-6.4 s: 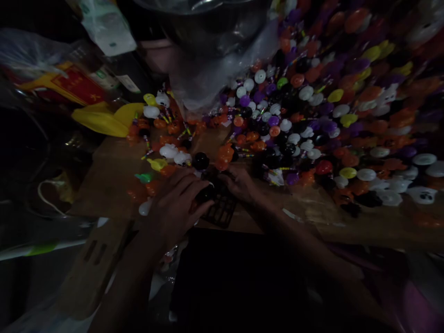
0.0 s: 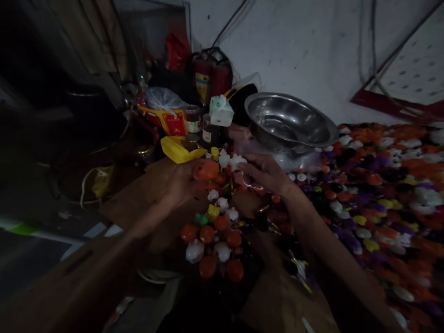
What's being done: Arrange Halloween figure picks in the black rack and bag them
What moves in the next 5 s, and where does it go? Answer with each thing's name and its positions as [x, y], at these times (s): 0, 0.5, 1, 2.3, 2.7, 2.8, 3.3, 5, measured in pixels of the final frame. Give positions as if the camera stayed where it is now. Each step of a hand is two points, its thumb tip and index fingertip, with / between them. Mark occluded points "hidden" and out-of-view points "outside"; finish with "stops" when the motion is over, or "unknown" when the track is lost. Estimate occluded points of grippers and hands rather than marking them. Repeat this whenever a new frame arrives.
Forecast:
white ghost pick: [237, 162] [255, 179] [297, 233] [244, 241] [227, 213] [227, 213] [227, 213] hidden
orange stacked pumpkin pick: hidden [206, 233] [219, 320] hidden [208, 294] [180, 255] [123, 235] hidden
right hand: [235, 164]/[228, 162] [261, 254]/[237, 251] [281, 263]/[273, 256] [260, 248]/[260, 247] [242, 243]/[240, 246] [244, 241]/[238, 243] [245, 241]/[234, 242] [257, 252]/[248, 238]

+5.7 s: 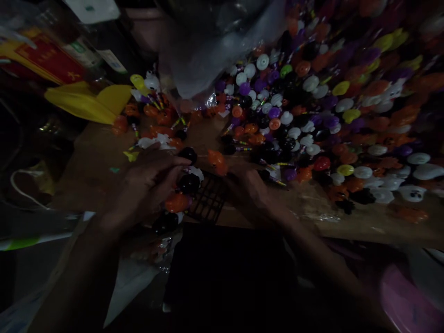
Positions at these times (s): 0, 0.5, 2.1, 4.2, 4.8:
orange stacked pumpkin pick: [218, 162] [206, 147] [199, 167] [198, 154] [198, 154]
left hand: [179, 170]/[191, 165] [178, 166]/[189, 162] [175, 165]/[189, 158] [185, 222]/[183, 218] [195, 201]/[192, 201]
right hand: [224, 176]/[220, 178] [209, 166]/[204, 165] [202, 174]/[198, 173] [233, 101]/[231, 103] [211, 202]/[213, 198]

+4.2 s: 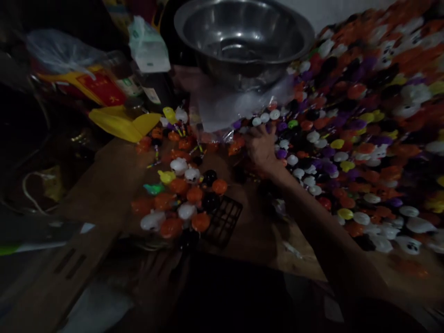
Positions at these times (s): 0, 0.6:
left hand: [188, 248]/[186, 244] [199, 226]/[196, 225]
right hand: [246, 139]/[243, 139] [218, 231]/[219, 226]

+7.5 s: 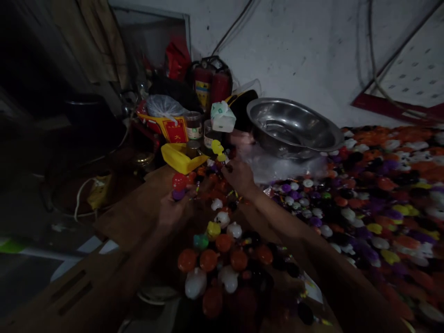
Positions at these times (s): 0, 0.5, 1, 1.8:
yellow figure pick: [219, 150] [261, 211] [275, 284] [241, 288]
red and purple figure pick: hidden [247, 209] [238, 328] [211, 332]
right hand: [224, 168]/[226, 170] [269, 243]/[270, 229] [271, 307]/[263, 303] [238, 302]/[236, 294]

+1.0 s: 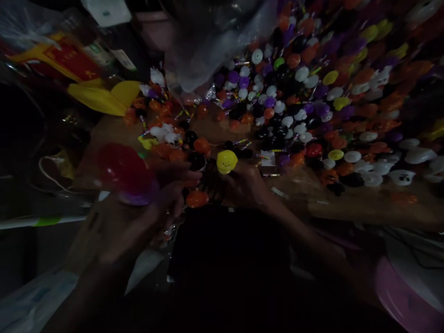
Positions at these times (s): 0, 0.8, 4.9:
yellow figure pick: [226, 162] [208, 178] [205, 183]
red and purple figure pick: [126, 173] [134, 189] [132, 166]
left hand: [186, 178]/[183, 166] [177, 189]/[179, 178] [178, 163]/[189, 159]
right hand: [223, 177]/[218, 177] [207, 185]/[207, 182] [215, 171]/[213, 170]

